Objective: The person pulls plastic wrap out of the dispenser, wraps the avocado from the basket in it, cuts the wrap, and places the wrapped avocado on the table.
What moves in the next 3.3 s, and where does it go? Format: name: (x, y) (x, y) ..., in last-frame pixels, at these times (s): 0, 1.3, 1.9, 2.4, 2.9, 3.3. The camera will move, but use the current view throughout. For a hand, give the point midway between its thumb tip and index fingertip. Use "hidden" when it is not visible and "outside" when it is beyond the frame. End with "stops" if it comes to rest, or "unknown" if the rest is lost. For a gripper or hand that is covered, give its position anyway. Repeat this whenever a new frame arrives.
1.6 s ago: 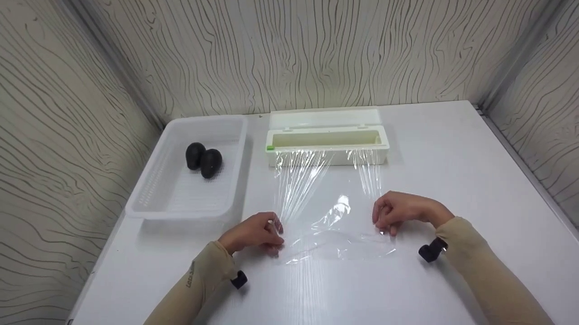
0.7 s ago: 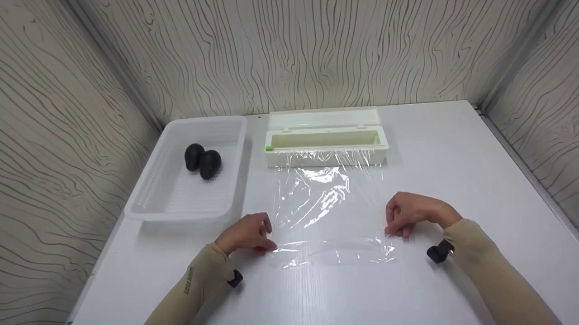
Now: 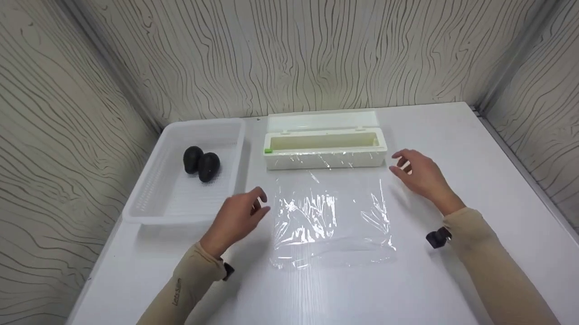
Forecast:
dark avocado: (209, 167) (209, 167) (212, 162) (215, 162) (216, 156) (215, 135)
left hand: (274, 214) (213, 161) (220, 170) (223, 171) (225, 164) (225, 144)
right hand: (398, 173) (382, 148) stops

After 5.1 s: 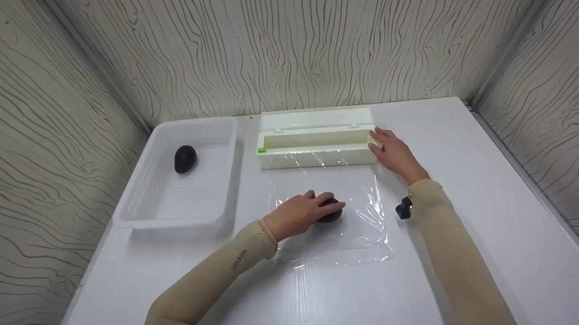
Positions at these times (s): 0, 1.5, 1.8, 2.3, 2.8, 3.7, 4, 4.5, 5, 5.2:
left hand: (336, 218) (333, 222) (332, 226) (331, 225) (305, 223) (275, 274) (274, 270) (272, 268) (269, 262) (267, 258)
right hand: (377, 145) (376, 145) (376, 145) (376, 144) (378, 144) (395, 262) (401, 269) (405, 268) (409, 267) (409, 262)

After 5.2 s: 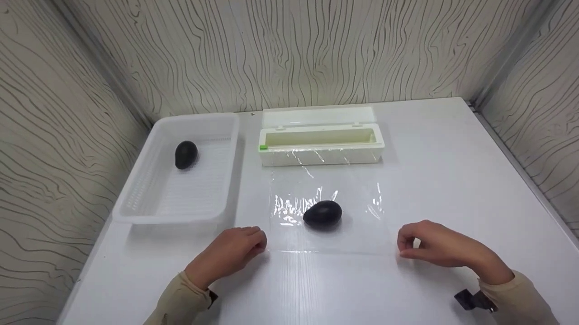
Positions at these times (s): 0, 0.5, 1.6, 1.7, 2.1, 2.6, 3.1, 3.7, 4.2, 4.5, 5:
dark avocado: (323, 213) (323, 213) (323, 213) (323, 213) (321, 206) (321, 204) (320, 199) (325, 216) stops
clear plastic wrap sheet: (328, 208) (328, 204) (325, 196) stops
left hand: (268, 256) (266, 246) (265, 209) (265, 206) (263, 199) (268, 193) (272, 196) (317, 220) stops
right hand: (410, 263) (408, 251) (395, 202) (393, 199) (389, 192) (384, 193) (383, 198) (385, 201) (361, 207) (340, 228) (340, 224)

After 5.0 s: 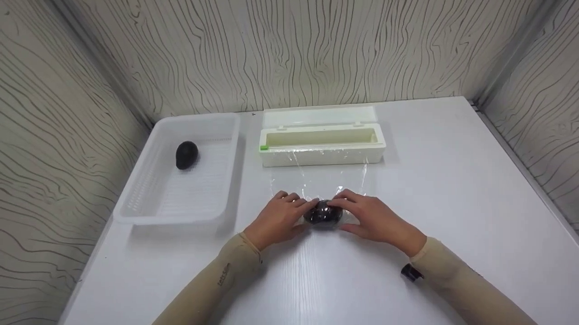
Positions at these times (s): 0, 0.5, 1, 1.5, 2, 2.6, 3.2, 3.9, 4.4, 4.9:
dark avocado: (323, 213) (323, 212) (323, 212) (323, 209) (324, 203) (325, 200) (324, 196) (323, 192) (324, 188) (323, 187)
clear plastic wrap sheet: (324, 194) (324, 193) (324, 193) (324, 191) (323, 188) (324, 186) (323, 184) (322, 181) stops
left hand: (321, 221) (320, 221) (318, 217) (314, 213) (324, 217) (324, 208) (321, 205) (322, 202) (321, 197) (321, 194)
right hand: (340, 225) (338, 224) (337, 223) (338, 218) (338, 212) (337, 210) (337, 205) (333, 202) stops

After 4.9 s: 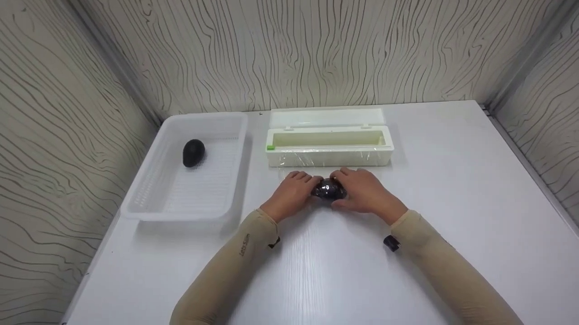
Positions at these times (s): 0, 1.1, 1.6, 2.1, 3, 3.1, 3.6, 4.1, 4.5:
left hand: (326, 196) (325, 190) (325, 189) (325, 187) (281, 155) (277, 156) stops
right hand: (339, 200) (340, 190) stops

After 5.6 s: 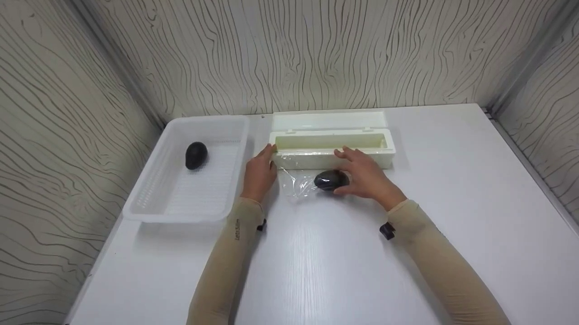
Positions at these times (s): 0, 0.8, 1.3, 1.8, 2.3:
left hand: (281, 161) (278, 154) (275, 145) (280, 152) (281, 152)
right hand: (343, 190) (341, 189) (340, 186) (343, 182) (401, 132)

